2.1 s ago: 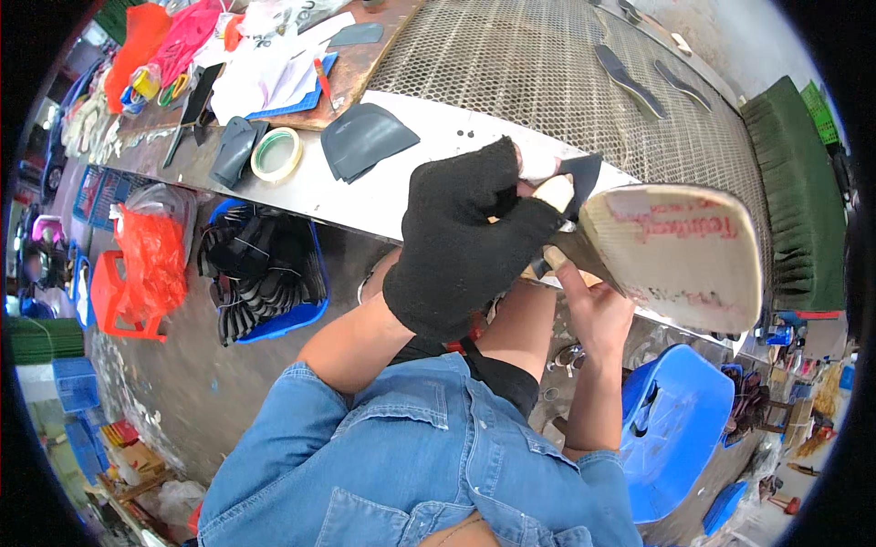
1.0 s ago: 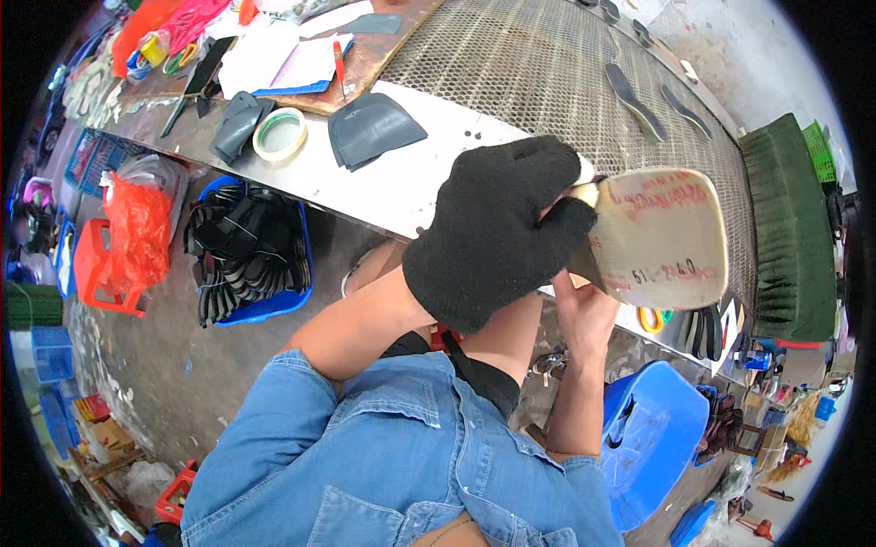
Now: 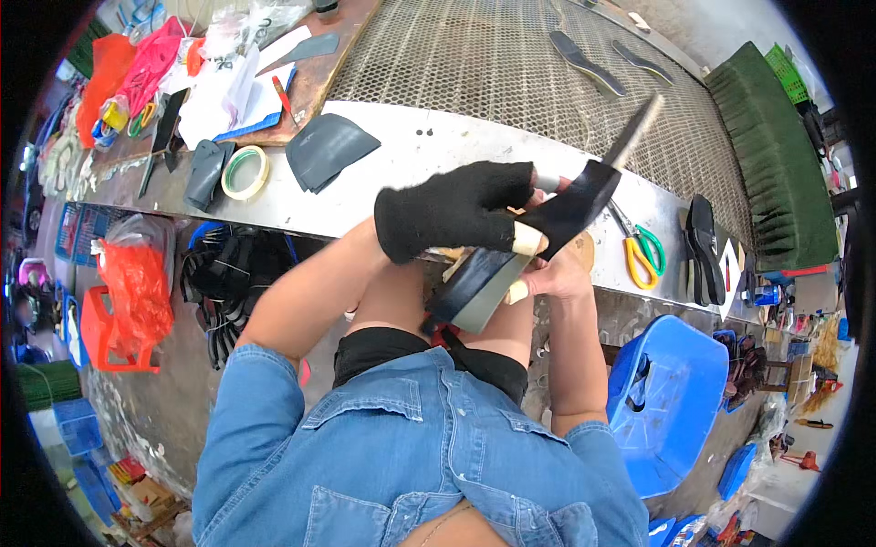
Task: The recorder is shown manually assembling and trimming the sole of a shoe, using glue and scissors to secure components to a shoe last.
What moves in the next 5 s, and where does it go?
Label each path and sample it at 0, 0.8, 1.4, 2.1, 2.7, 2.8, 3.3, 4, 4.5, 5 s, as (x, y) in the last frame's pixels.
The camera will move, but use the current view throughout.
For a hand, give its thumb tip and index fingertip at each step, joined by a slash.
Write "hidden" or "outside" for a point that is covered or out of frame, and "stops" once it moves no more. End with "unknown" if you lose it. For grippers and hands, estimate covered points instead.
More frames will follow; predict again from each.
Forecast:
black and cream shoe sole: (545, 230) (513, 156) (522, 178) (525, 192) (531, 169) (531, 169) (533, 183) (527, 199) (501, 191) (510, 193)
black leather strip: (572, 208) (536, 168) (543, 179) (538, 197) (543, 175) (535, 188) (542, 198) (516, 223) (499, 178) (496, 175)
left hand: (529, 246)/(555, 191) (501, 193)/(502, 136) (522, 205)/(512, 142) (518, 227)/(520, 160) (522, 205)/(526, 153) (517, 211)/(521, 157) (510, 235)/(512, 181) (506, 239)/(514, 207) (482, 204)/(502, 200) (482, 195)/(519, 205)
right hand: (509, 303)/(490, 201) (552, 191)/(567, 186) (558, 191)/(571, 173) (564, 196)/(575, 177) (557, 197)/(569, 179) (566, 201)/(574, 176) (572, 194)/(585, 185) (551, 206)/(563, 186) (505, 227)/(516, 228) (506, 198)/(549, 138)

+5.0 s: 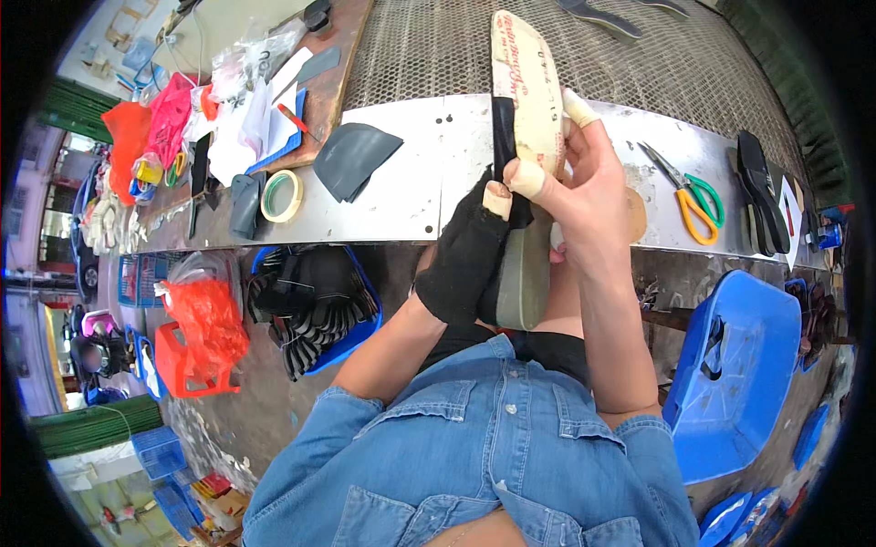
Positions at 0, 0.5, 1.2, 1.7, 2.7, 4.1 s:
black and cream shoe sole: (524, 164) (535, 159) (547, 127) (530, 147) (516, 179) (482, 162)
black leather strip: (504, 148) (522, 160) (570, 174) (574, 195) (558, 195) (548, 196)
left hand: (491, 173)/(542, 175) (512, 192)/(546, 173) (521, 154)/(492, 116) (533, 171)/(529, 143) (515, 178)/(524, 157) (479, 143)/(495, 140)
right hand: (513, 171)/(555, 95) (541, 126)/(544, 100) (549, 187)/(569, 145) (561, 150)/(568, 141) (573, 155)/(561, 153) (560, 214)/(564, 190)

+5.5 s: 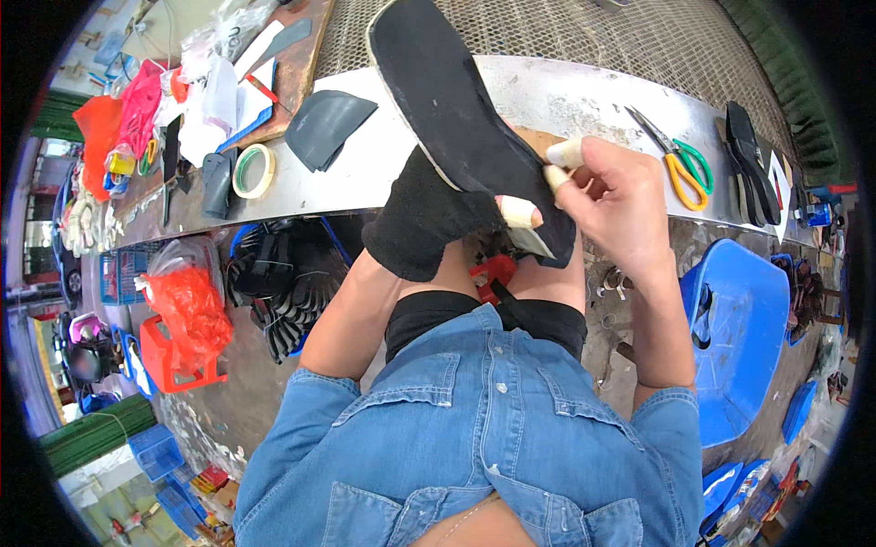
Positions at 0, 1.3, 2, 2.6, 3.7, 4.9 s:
black and cream shoe sole: (472, 144) (474, 142) (488, 146) (490, 136) (460, 133) (397, 142)
black leather strip: (543, 171) (545, 159) (547, 186) (546, 167) (520, 152) (466, 96)
scissors with yellow and green handles: (675, 159) (675, 159) (675, 159) (675, 159) (675, 159) (516, 224)
left hand: (518, 221)/(502, 129) (549, 252)/(541, 143) (517, 239)/(535, 154) (512, 159)/(513, 127) (508, 169)/(515, 137) (449, 120)/(482, 80)
right hand: (561, 182)/(571, 172) (565, 160)/(578, 152) (557, 160)/(545, 135) (531, 118)/(521, 101) (584, 125)/(575, 102) (555, 285)/(519, 256)

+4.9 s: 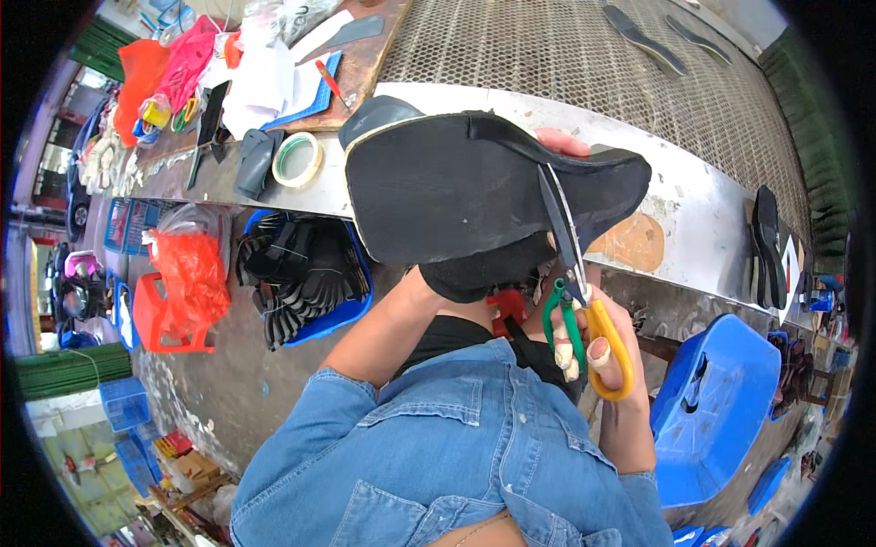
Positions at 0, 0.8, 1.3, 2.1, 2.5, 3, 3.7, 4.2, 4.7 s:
black and cream shoe sole: (486, 185) (501, 169) (559, 213) (534, 169) (551, 188) (542, 209) (559, 234) (547, 223) (588, 287)
black leather strip: (561, 160) (587, 182) (608, 257) (660, 236) (653, 230) (614, 166) (648, 195) (663, 210) (693, 256)
scissors with yellow and green handles: (578, 290) (607, 314) (696, 232) stops
left hand: (546, 182)/(575, 145) (568, 240)/(574, 146) (569, 279)/(600, 240) (557, 217)/(567, 165) (531, 273)/(533, 209) (552, 244)/(534, 202) (546, 289)/(535, 217) (555, 264)/(526, 211) (619, 240)/(608, 228)
right hand: (598, 349)/(561, 311) (615, 351)/(600, 320) (650, 226)/(643, 215) (630, 262)/(631, 197) (635, 209)/(619, 190) (701, 199)/(694, 190) (669, 186)/(643, 180) (689, 208)/(666, 194) (671, 191)/(674, 168)

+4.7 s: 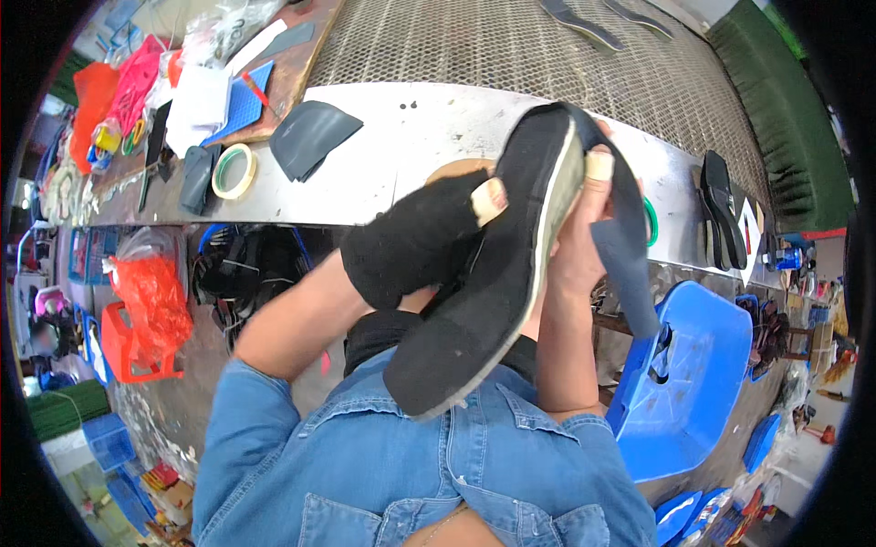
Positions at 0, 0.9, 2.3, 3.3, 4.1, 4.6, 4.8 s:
black and cream shoe sole: (506, 260) (507, 246) (443, 164) (503, 121) (512, 140) (518, 150) (524, 154)
black leather strip: (623, 219) (623, 220) (532, 149) (546, 171) (566, 155) (557, 168) (567, 164)
left hand: (519, 204)/(526, 199) (526, 162)/(535, 166) (468, 143)/(516, 177) (506, 166)/(476, 87) (518, 199)/(485, 82) (527, 202)/(497, 100) (532, 210)/(502, 101)
right hand: (590, 154)/(593, 132) (571, 199)/(585, 170) (529, 155)/(514, 117) (549, 187)/(579, 139) (554, 170)/(574, 133) (560, 172)/(572, 147) (559, 172)/(574, 142)

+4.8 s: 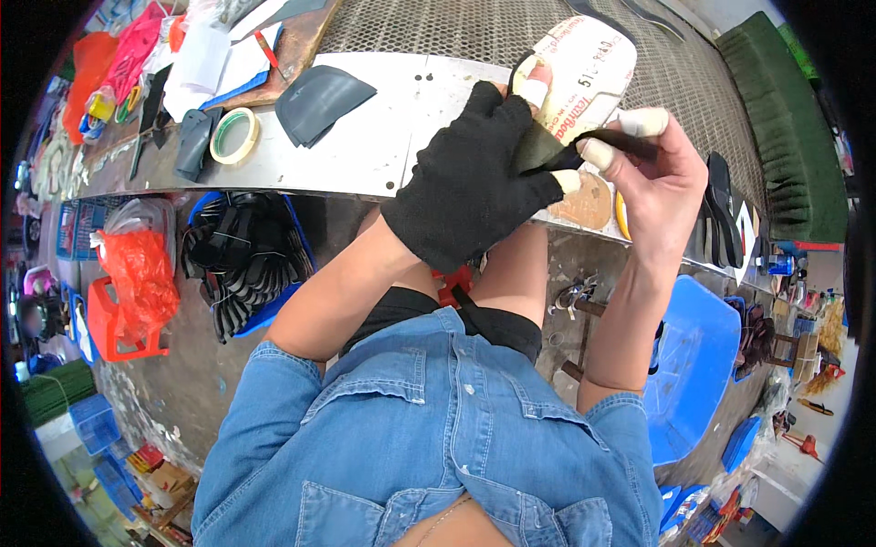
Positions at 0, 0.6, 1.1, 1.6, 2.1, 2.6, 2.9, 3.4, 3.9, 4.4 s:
black and cream shoe sole: (550, 130) (556, 131) (513, 157) (512, 156) (518, 187) (539, 235) (548, 230) (541, 187) (513, 181) (533, 178)
black leather strip: (595, 142) (607, 138) (543, 116) (532, 127) (535, 170) (557, 225) (562, 253) (559, 210) (529, 187) (551, 188)
scissors with yellow and green handles: (623, 213) (623, 213) (628, 182) (606, 209) (602, 221) (599, 262) (592, 298) (639, 211) (658, 242) (658, 242)
left hand: (554, 186)/(532, 76) (559, 165)/(542, 78) (521, 139)/(527, 102) (509, 139)/(513, 101) (519, 173)/(526, 138) (542, 237)/(554, 201) (537, 263)/(548, 199) (544, 233)/(537, 147) (523, 200)/(519, 142) (525, 224)/(533, 140)
right hand: (587, 150)/(604, 123) (603, 148)/(619, 121) (635, 209)/(649, 192) (584, 233)/(620, 204) (584, 246)/(627, 221) (579, 281)/(618, 261) (570, 308)/(603, 300) (626, 215)/(635, 200) (558, 191)/(571, 189) (566, 179)/(565, 174)

